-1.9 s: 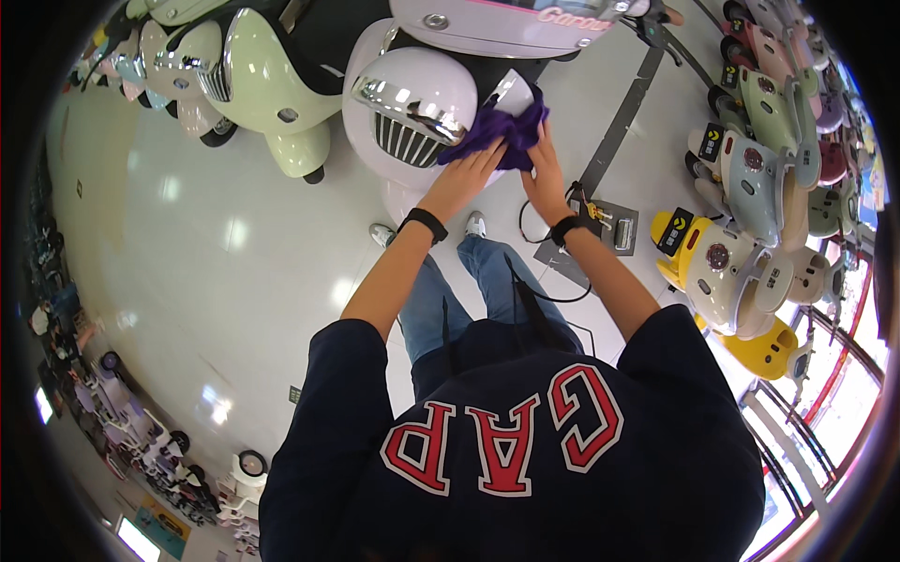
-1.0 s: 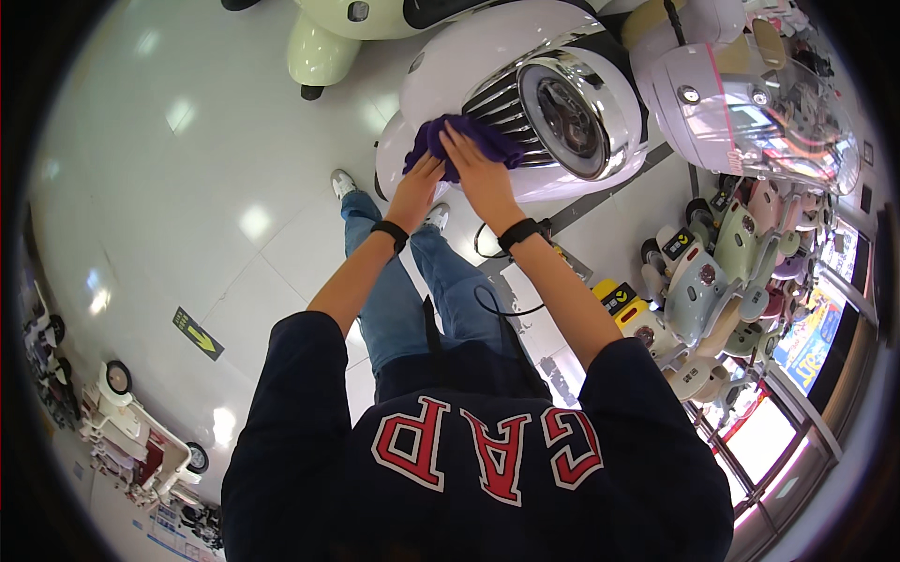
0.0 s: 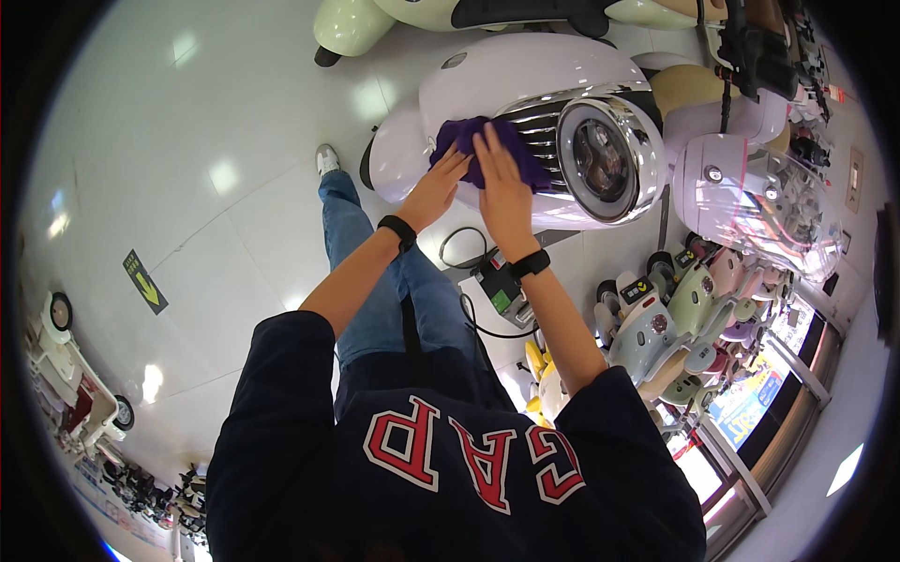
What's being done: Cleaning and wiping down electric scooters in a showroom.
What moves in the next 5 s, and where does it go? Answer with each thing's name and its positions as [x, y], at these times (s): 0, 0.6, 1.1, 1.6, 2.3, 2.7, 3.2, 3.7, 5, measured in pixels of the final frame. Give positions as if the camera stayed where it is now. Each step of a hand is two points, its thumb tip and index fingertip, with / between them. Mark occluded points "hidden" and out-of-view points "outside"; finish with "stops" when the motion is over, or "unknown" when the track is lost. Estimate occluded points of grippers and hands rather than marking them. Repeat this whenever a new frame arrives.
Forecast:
purple cleaning cloth: [487, 149] [496, 92] [597, 59] [521, 56] [440, 93] [505, 84] [442, 122] [496, 148] [513, 184]
left hand: [455, 179]/[473, 154] [460, 125]/[481, 97] [566, 75]/[591, 58] [499, 58]/[510, 43] [425, 118]/[425, 98] [469, 112]/[491, 81] [428, 143]/[428, 117] [466, 166]/[487, 153] [496, 190]/[520, 209]
right hand: [492, 182]/[483, 132] [489, 117]/[503, 64] [576, 63]/[629, 53] [495, 46]/[521, 33] [416, 107]/[425, 79] [497, 101]/[518, 60] [425, 142]/[427, 106] [481, 189]/[501, 159] [501, 211]/[542, 215]

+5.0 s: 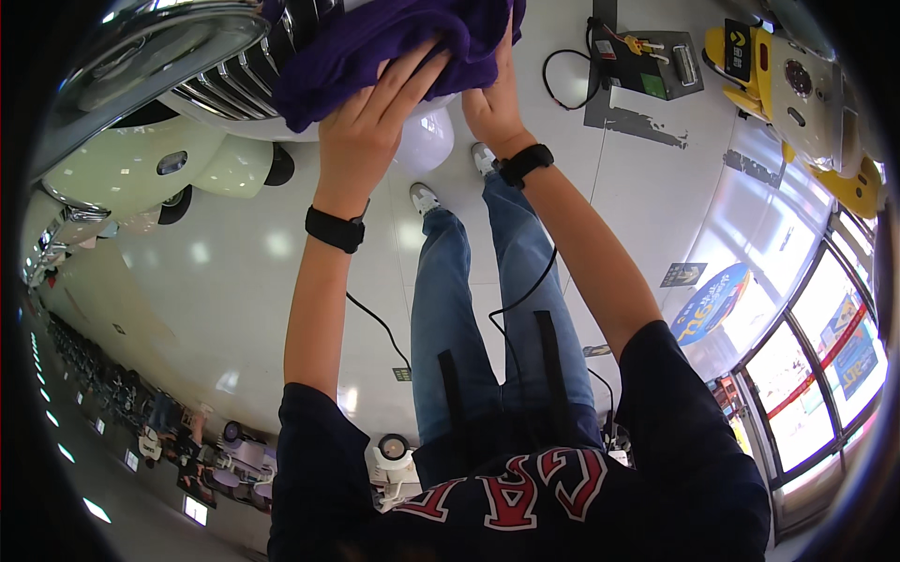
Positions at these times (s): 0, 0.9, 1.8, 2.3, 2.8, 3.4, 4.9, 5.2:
purple cleaning cloth: [397, 51] [430, 46] [392, 88] [391, 142] [308, 130] [378, 134] [410, 161] [403, 138]
left hand: [395, 84]/[440, 52] [410, 95]/[439, 58] [349, 161]/[349, 132] [403, 186]/[397, 161] [345, 188]/[316, 168] [409, 173]/[393, 155] [426, 202]/[422, 186] [412, 190]/[403, 168]
right hand: [458, 68]/[486, 3] [466, 80]/[492, 16] [395, 140]/[358, 104] [422, 134]/[385, 125] [349, 132]/[287, 131] [409, 127]/[366, 117] [431, 172]/[401, 157] [435, 151]/[405, 129]

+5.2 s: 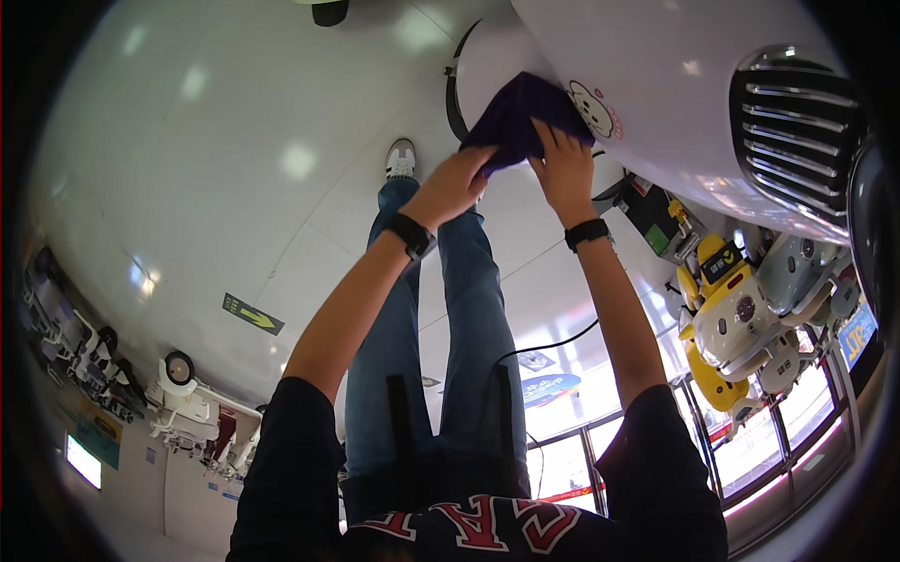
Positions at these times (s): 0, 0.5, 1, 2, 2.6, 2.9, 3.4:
purple cleaning cloth: [523, 121] [504, 147] [544, 133] [568, 129] [585, 170] [733, 195] [669, 173]
left hand: [484, 171]/[496, 144] [455, 176]/[476, 158] [497, 148]/[543, 134] [546, 154]/[583, 143] [583, 188]/[610, 181] [684, 233]/[712, 184] [616, 189]/[637, 160]
right hand: [527, 157]/[532, 116] [498, 174]/[523, 142] [528, 147]/[571, 133] [572, 133]/[576, 115] [574, 170]/[573, 152] [711, 238]/[763, 221] [652, 201]/[705, 178]

